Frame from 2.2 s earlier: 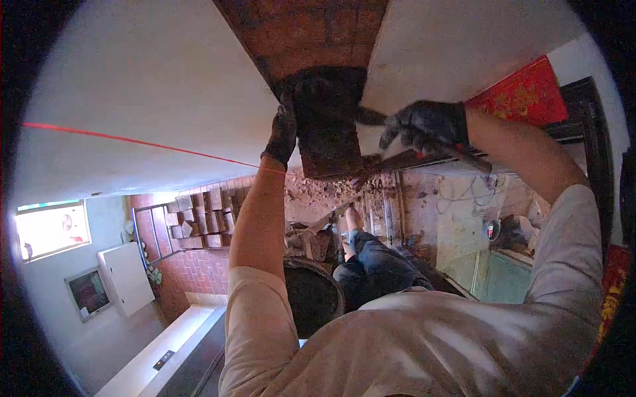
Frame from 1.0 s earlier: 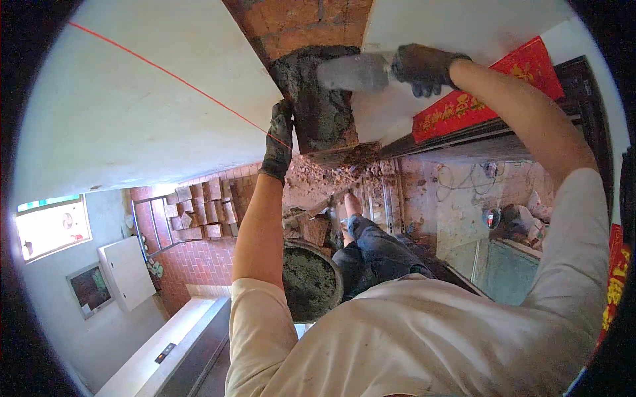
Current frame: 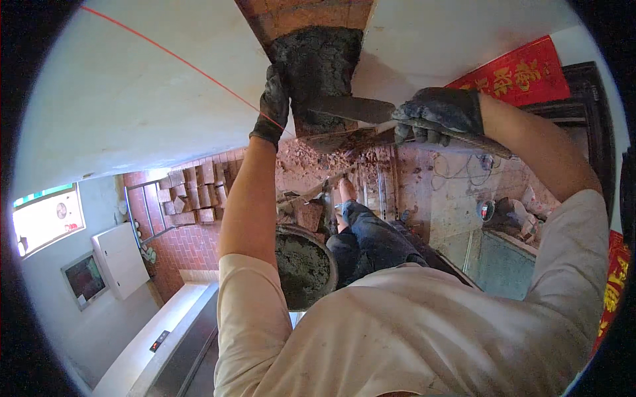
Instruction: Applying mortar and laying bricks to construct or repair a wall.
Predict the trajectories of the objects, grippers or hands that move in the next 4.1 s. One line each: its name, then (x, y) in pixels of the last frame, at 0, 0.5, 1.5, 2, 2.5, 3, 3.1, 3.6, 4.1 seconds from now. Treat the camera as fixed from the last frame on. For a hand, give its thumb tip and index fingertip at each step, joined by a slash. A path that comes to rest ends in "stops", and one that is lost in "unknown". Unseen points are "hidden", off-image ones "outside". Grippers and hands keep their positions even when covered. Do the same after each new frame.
steel brick trowel: (388, 114) (389, 173) (375, 151) (395, 123) (395, 123) (324, 61) (328, 40) (369, 93) (399, 120)
left hand: (283, 84)/(276, 66) (252, 144)/(261, 131) (240, 197)/(253, 181) (235, 210)/(250, 191) (248, 239)/(249, 219) (237, 261)/(243, 237) (236, 272)/(241, 248) (230, 266)/(238, 244) (240, 254)/(241, 238)
right hand: (397, 115)/(404, 141) (397, 180)/(395, 179) (378, 160)/(376, 177) (408, 132)/(409, 149) (410, 128)/(426, 150) (336, 68)/(358, 65) (339, 45)/(365, 48) (382, 93)/(404, 111) (414, 128)/(429, 152)

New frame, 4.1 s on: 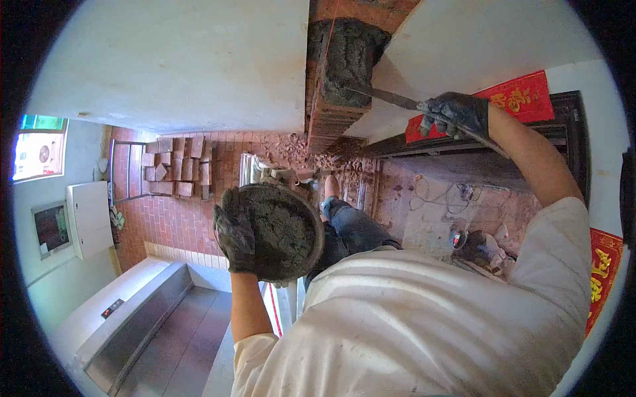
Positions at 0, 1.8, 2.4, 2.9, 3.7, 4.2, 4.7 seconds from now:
steel brick trowel: (411, 104) (302, 248) (399, 147) (406, 104) (404, 45) (391, 93) (391, 137)
left hand: (229, 208)/(234, 191) (242, 269)/(234, 261) (209, 250)/(202, 241) (212, 258)/(206, 251) (217, 267)/(213, 263) (219, 261)/(215, 254) (217, 270)/(215, 265)
right hand: (424, 112)/(431, 136) (322, 250)/(315, 245) (394, 189)/(388, 170) (424, 120)/(415, 114) (428, 61)/(422, 53) (422, 105)/(420, 101) (402, 149)/(408, 150)

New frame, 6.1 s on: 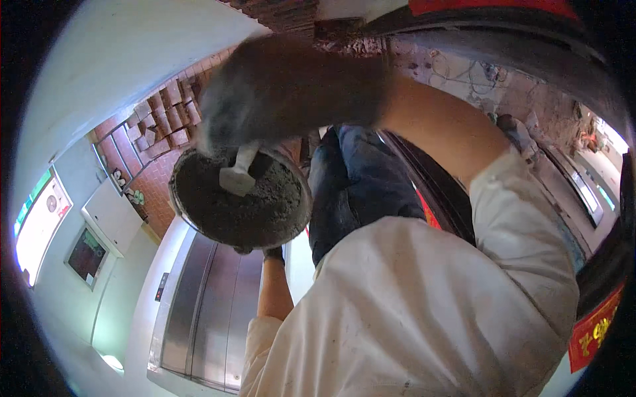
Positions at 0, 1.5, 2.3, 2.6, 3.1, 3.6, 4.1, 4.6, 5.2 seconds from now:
steel brick trowel: (242, 164) (246, 166) (246, 166) (246, 167) (246, 168) (211, 153) (278, 187) (278, 190) (199, 274)
red clay brick: hidden hidden (442, 88) (264, 185) (224, 298) (254, 282) (258, 272) (260, 278) (208, 281)
left hand: (257, 219)/(263, 207) (284, 231)/(290, 216) (212, 257)/(206, 252) (191, 244)/(176, 222) (237, 307)/(222, 306) (270, 293)/(253, 293) (276, 281)/(251, 281) (277, 293)/(255, 291) (224, 301)/(190, 293)
right hand: (261, 126)/(260, 111) (290, 115)/(290, 106) (468, 142)/(490, 129) (383, 261)/(401, 181) (288, 121)/(287, 99) (231, 148)/(229, 132) (295, 162)/(299, 148) (308, 180)/(301, 181) (296, 237)/(244, 234)

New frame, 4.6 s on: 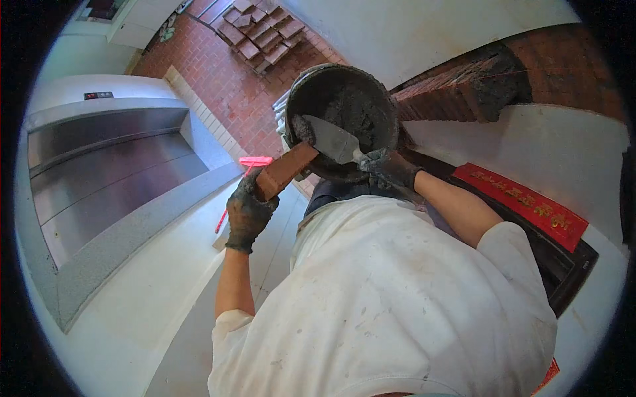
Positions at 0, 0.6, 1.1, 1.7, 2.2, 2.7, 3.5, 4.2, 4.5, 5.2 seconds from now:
steel brick trowel: (350, 151) (433, 121) (440, 112) (400, 92) (398, 124) (405, 151) (377, 147) stops
red clay brick: (286, 171) (336, 118) (352, 105) (340, 101) (334, 92) (317, 77) outside (518, 93) (500, 88) (496, 86)
left hand: (274, 196)/(263, 173) (304, 139)/(302, 100) (328, 129)/(321, 91) (330, 122)/(316, 96) (331, 112)/(312, 85) (314, 98)/(294, 71) (503, 3)/outside (514, 66)/(526, 70) (489, 66)/(509, 71) (498, 62)/(492, 69)
right hand: (369, 167)/(362, 163) (459, 162)/(460, 142) (456, 153)/(456, 134) (402, 154)/(401, 144) (404, 157)/(410, 134) (402, 174)/(400, 152) (522, 108)/(525, 102) (538, 108)/(532, 103) (518, 102)/(509, 101) (515, 96)/(505, 105)

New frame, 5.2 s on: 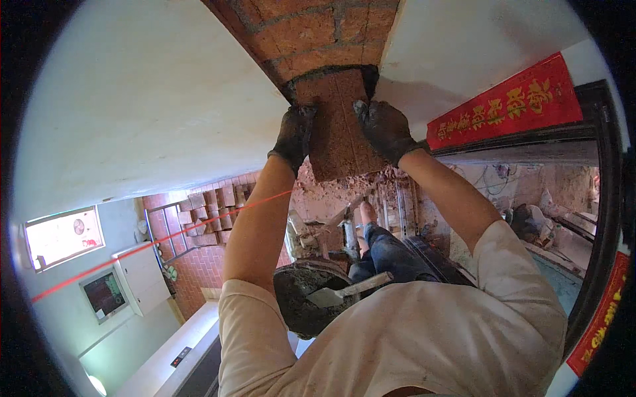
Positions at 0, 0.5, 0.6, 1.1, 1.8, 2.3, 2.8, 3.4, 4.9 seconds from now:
steel brick trowel: (341, 293) (341, 293) (341, 293) (380, 286) (371, 154) (379, 166) (379, 190) (374, 180) (364, 167)
left hand: (310, 104)/(320, 109) (322, 126)/(321, 108) (330, 129)/(327, 120) (328, 127)/(331, 123) (332, 129)/(333, 125) (332, 133)/(333, 123) (322, 140)/(330, 123) (333, 129)/(336, 117) (334, 129)/(301, 92)
right hand: (359, 106)/(369, 117) (365, 192)/(368, 170) (367, 269)/(366, 245) (435, 290)/(428, 273) (387, 234)/(375, 241) (391, 221)/(378, 227) (387, 243)/(375, 251) (384, 258)/(385, 245) (369, 231)/(361, 234)

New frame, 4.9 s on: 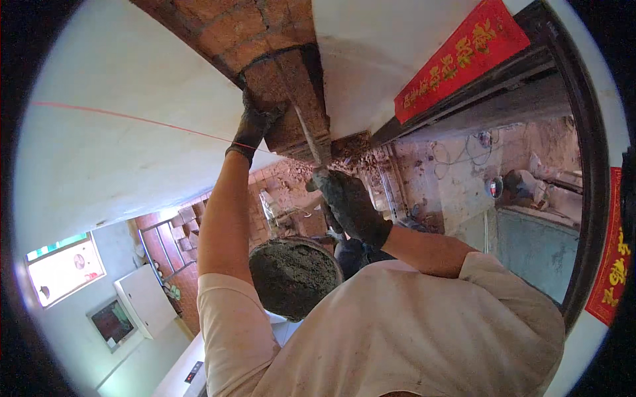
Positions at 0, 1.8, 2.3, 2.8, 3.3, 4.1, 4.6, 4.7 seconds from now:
steel brick trowel: (304, 127) (313, 96) (325, 131) (263, 224) (261, 153) (248, 145) (267, 272) (277, 271)
left hand: (285, 108)/(251, 81) (273, 105)/(271, 96) (257, 127)/(257, 116) (257, 301)/(248, 303) (298, 307)/(291, 303) (292, 312)/(291, 309) (273, 316)/(269, 313) (267, 316)/(264, 313)
right hand: (321, 187)/(316, 193) (339, 156)/(336, 127) (357, 197)/(356, 189) (279, 246)/(289, 249) (256, 159)/(258, 163) (254, 182)/(255, 161) (334, 297)/(313, 274) (349, 296)/(327, 279)

